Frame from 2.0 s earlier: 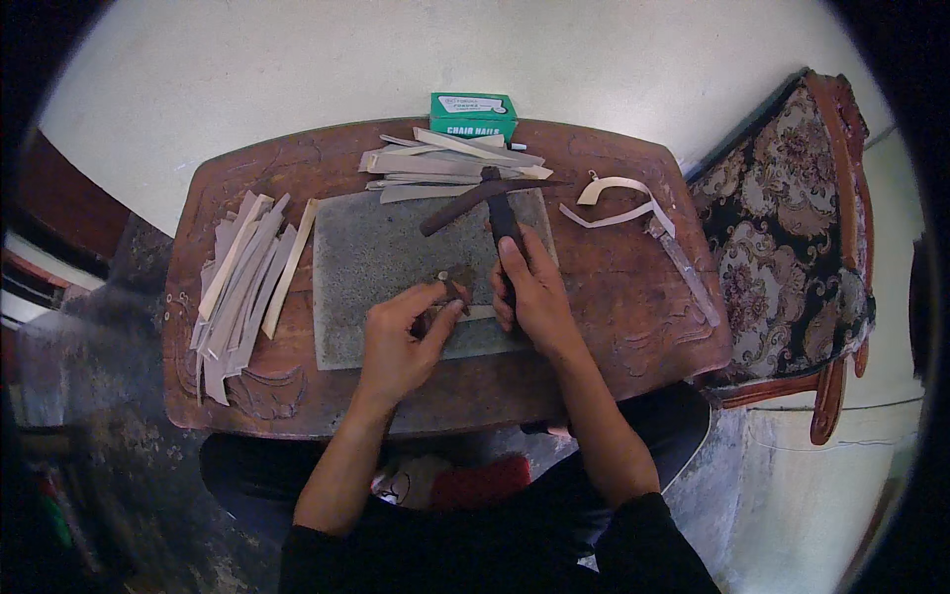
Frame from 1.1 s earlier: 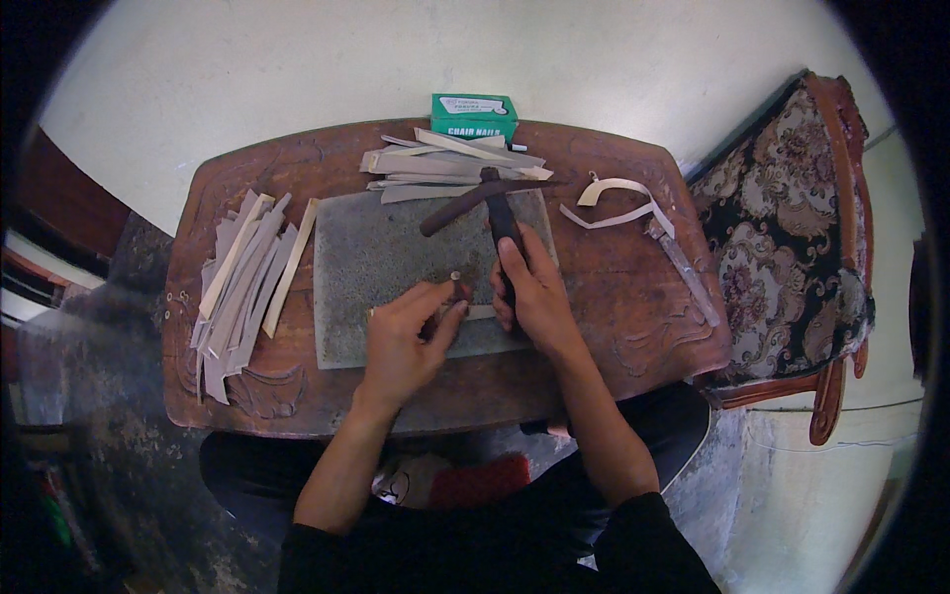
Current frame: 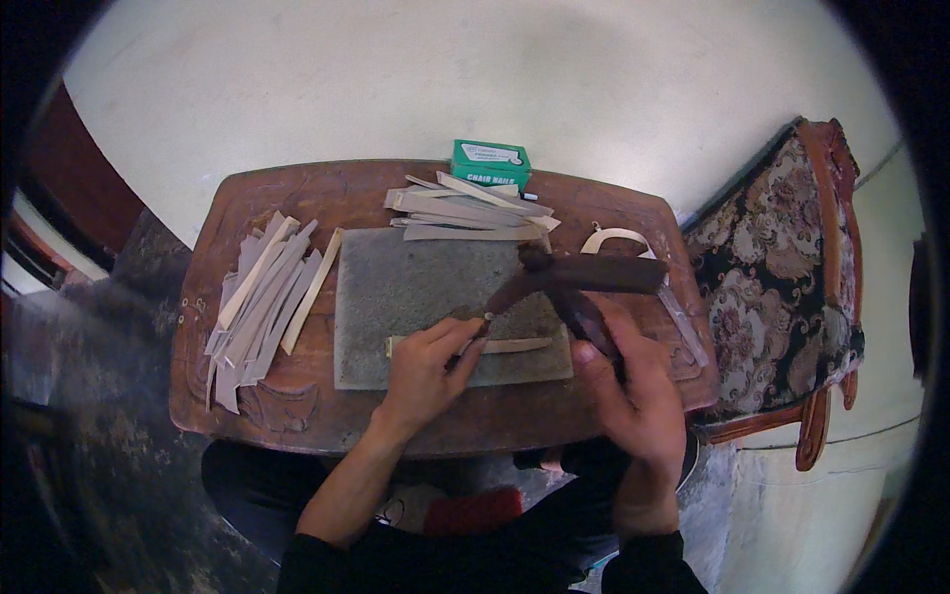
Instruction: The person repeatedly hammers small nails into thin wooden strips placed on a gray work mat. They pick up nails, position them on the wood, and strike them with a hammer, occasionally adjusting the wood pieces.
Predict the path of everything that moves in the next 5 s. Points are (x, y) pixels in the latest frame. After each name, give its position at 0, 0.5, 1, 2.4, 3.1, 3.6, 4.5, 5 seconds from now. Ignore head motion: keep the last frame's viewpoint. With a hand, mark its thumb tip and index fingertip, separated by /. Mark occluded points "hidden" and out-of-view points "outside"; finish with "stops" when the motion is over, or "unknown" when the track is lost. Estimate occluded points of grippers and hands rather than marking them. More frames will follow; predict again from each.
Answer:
dark cobbler's hammer: (566, 297) (550, 298) (557, 299) (530, 261) (526, 260) (570, 267) (568, 301) (558, 306)
right hand: (572, 349)/(579, 292) (567, 349)/(573, 299) (570, 344)/(578, 300) (528, 284)/(518, 273) (525, 286)/(516, 275) (566, 303)/(562, 280) (582, 351)/(587, 302) (573, 353)/(579, 306)

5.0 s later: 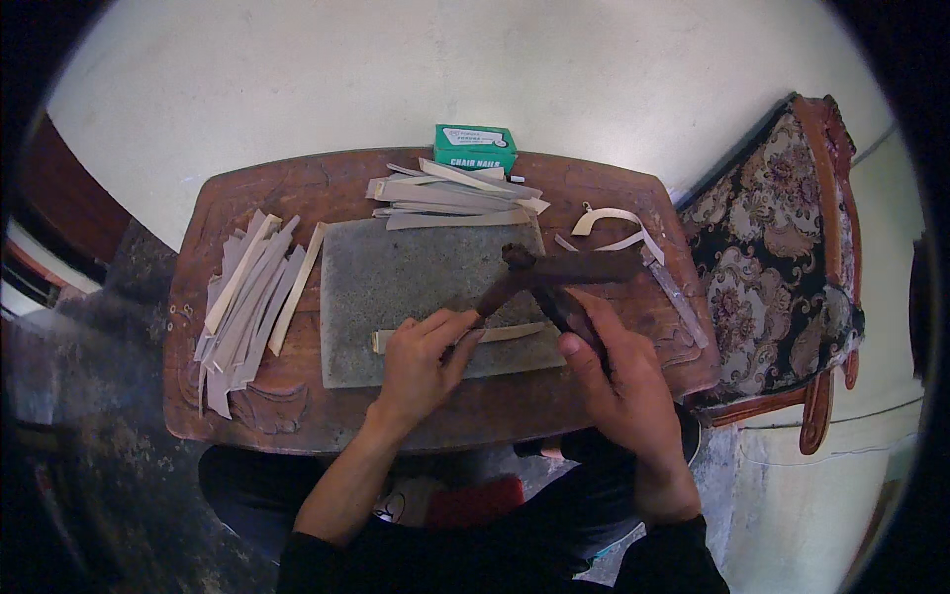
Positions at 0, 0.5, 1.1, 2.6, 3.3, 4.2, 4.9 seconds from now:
dark cobbler's hammer: (546, 293) (532, 230) (511, 240) (573, 281) (577, 294) (562, 295) (522, 236)
right hand: (564, 343)/(569, 292) (539, 265)/(527, 262) (515, 262)/(499, 259) (585, 338)/(591, 284) (579, 352)/(588, 295) (567, 351)/(575, 296) (517, 262)/(508, 257)

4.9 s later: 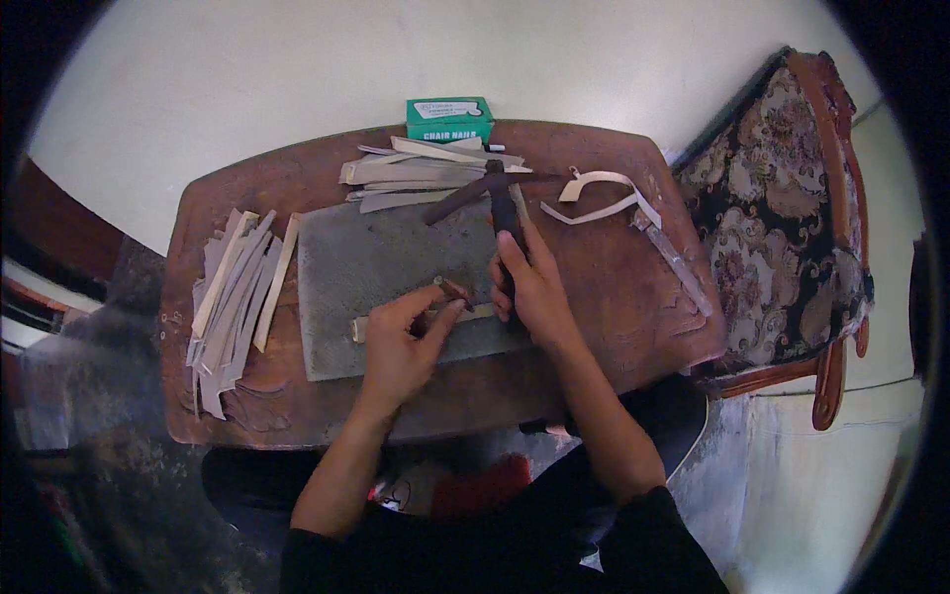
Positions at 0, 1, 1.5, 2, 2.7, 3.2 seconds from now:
dark cobbler's hammer: (503, 208) (499, 211) (559, 233) (545, 263) (581, 252) (561, 259)
thin metal hole punch: (451, 291) (459, 292) (479, 290) stops
left hand: (457, 311)/(455, 299) (465, 311)/(458, 297) (477, 310)/(472, 289) stops
right hand: (499, 235)/(491, 232) (497, 238)/(488, 230) (567, 287)/(570, 238) (563, 319)/(566, 256) (578, 318)/(586, 253) (569, 318)/(573, 257)

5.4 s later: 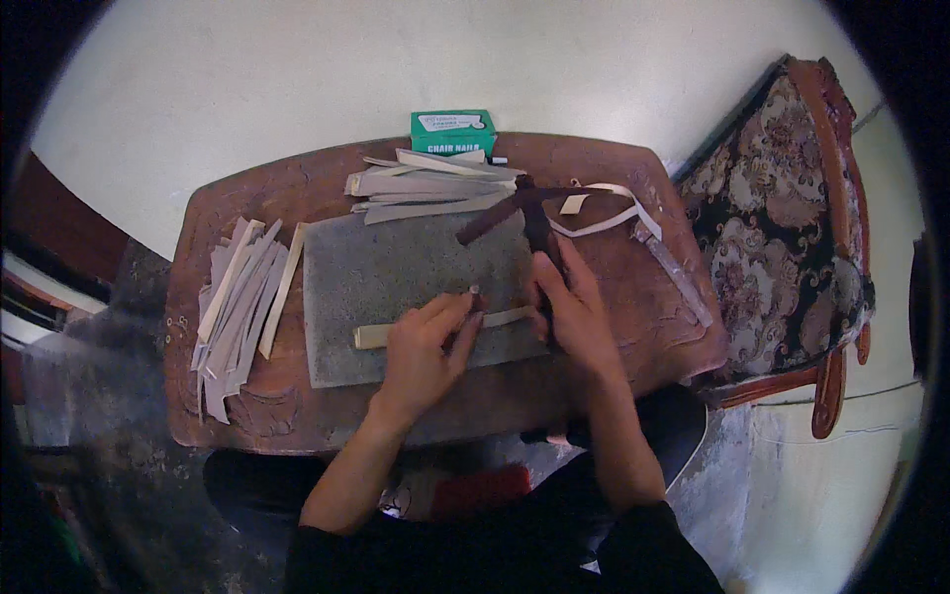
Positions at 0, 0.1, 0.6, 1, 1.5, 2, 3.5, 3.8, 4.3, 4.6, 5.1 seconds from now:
dark cobbler's hammer: (536, 224) (558, 228) (564, 269) (565, 270) (569, 263) (538, 219) (480, 241) stops
thin metal hole punch: (475, 300) (480, 303) (481, 299) (483, 300) (483, 300) (466, 290) (387, 281) (387, 281) (387, 281) (387, 279) (354, 278)
tapered beige strip: (487, 319) (487, 319) (487, 319) (487, 319) (487, 319) (487, 319) (404, 321) (402, 339) (413, 328) (418, 329) (407, 328)
left hand: (476, 320)/(473, 305) (477, 319)/(476, 302) (479, 317)/(479, 298) (477, 317)/(478, 299) (481, 320)/(480, 301) (470, 312)/(470, 291) (360, 335)/(358, 320) (364, 353)/(371, 331) (375, 336)/(379, 319) (371, 296)/(368, 281) (343, 297)/(342, 288)
right hand: (536, 261)/(530, 239) (562, 284)/(563, 246) (572, 329)/(578, 267) (565, 328)/(572, 269) (565, 326)/(575, 263) (543, 268)/(548, 225) (479, 328)/(468, 311) (475, 348)/(462, 333) (459, 346)/(451, 331) stops

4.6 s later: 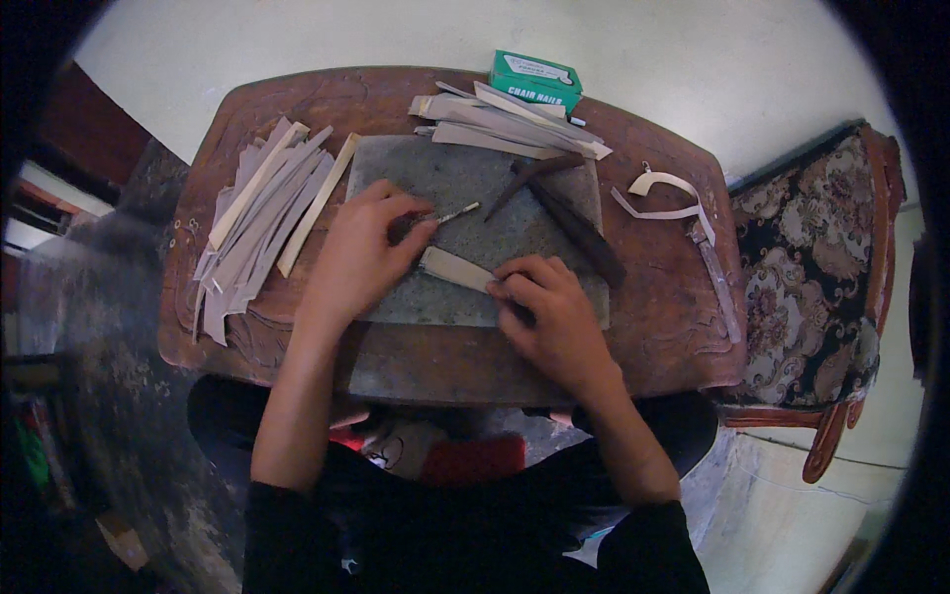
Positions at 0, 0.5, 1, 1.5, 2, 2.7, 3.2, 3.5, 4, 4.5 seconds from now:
thin metal hole punch: (448, 217) (412, 207) (412, 221) (417, 192) (404, 188) (408, 241) (407, 239) (408, 238) (419, 239) (427, 241)
left hand: (423, 232)/(423, 215) (392, 226)/(393, 216) (395, 219)/(399, 207) (376, 208)/(401, 184) (395, 216)/(427, 187) (420, 254)/(418, 245) (423, 257)/(419, 247) (421, 255)/(417, 247) (431, 258)/(423, 248) (434, 263)/(425, 252)
right hand: (504, 310)/(497, 292) (503, 307)/(499, 291) (502, 304)/(501, 290) (502, 304)/(501, 290) (501, 306)/(501, 290) (485, 307)/(475, 280) (483, 302)/(473, 280) (482, 301)/(472, 281) (481, 301)/(471, 282) (497, 287)/(496, 259)

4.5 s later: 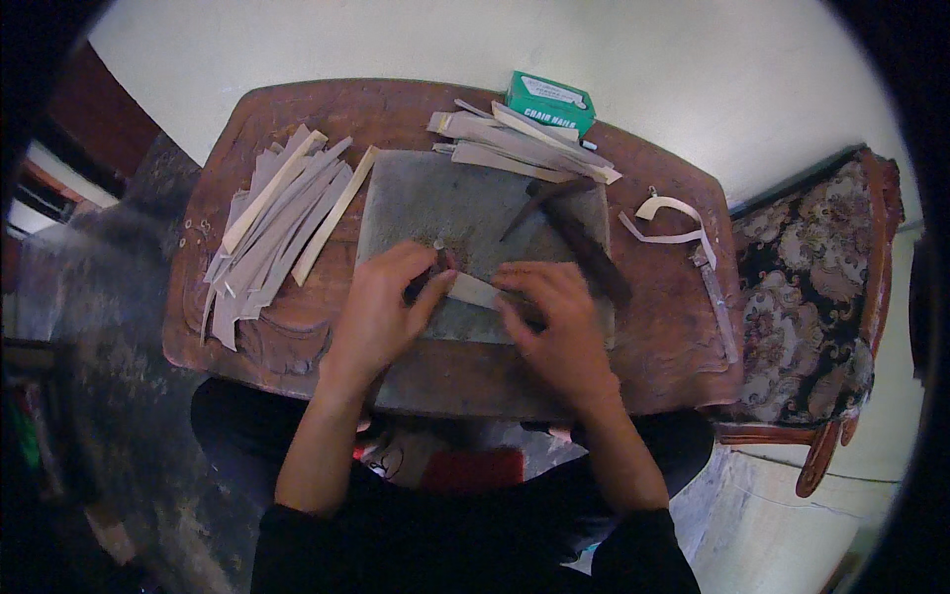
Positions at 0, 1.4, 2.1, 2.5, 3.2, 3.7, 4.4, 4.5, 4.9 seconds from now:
dark cobbler's hammer: (564, 224) (544, 215) (529, 227) (540, 232) (520, 206) (518, 203) (579, 189) (581, 201) (538, 228)
thin metal hole punch: (444, 257) (457, 264) (456, 266) (457, 265) (426, 247) (435, 251) (457, 262) stops
right hand: (508, 304)/(509, 277) (568, 310)/(581, 219) (548, 315)/(560, 223) (554, 316)/(564, 232) (515, 242)/(508, 224) (512, 243)/(505, 224) (578, 260)/(581, 221) (594, 279)/(602, 221) (572, 314)/(581, 228)

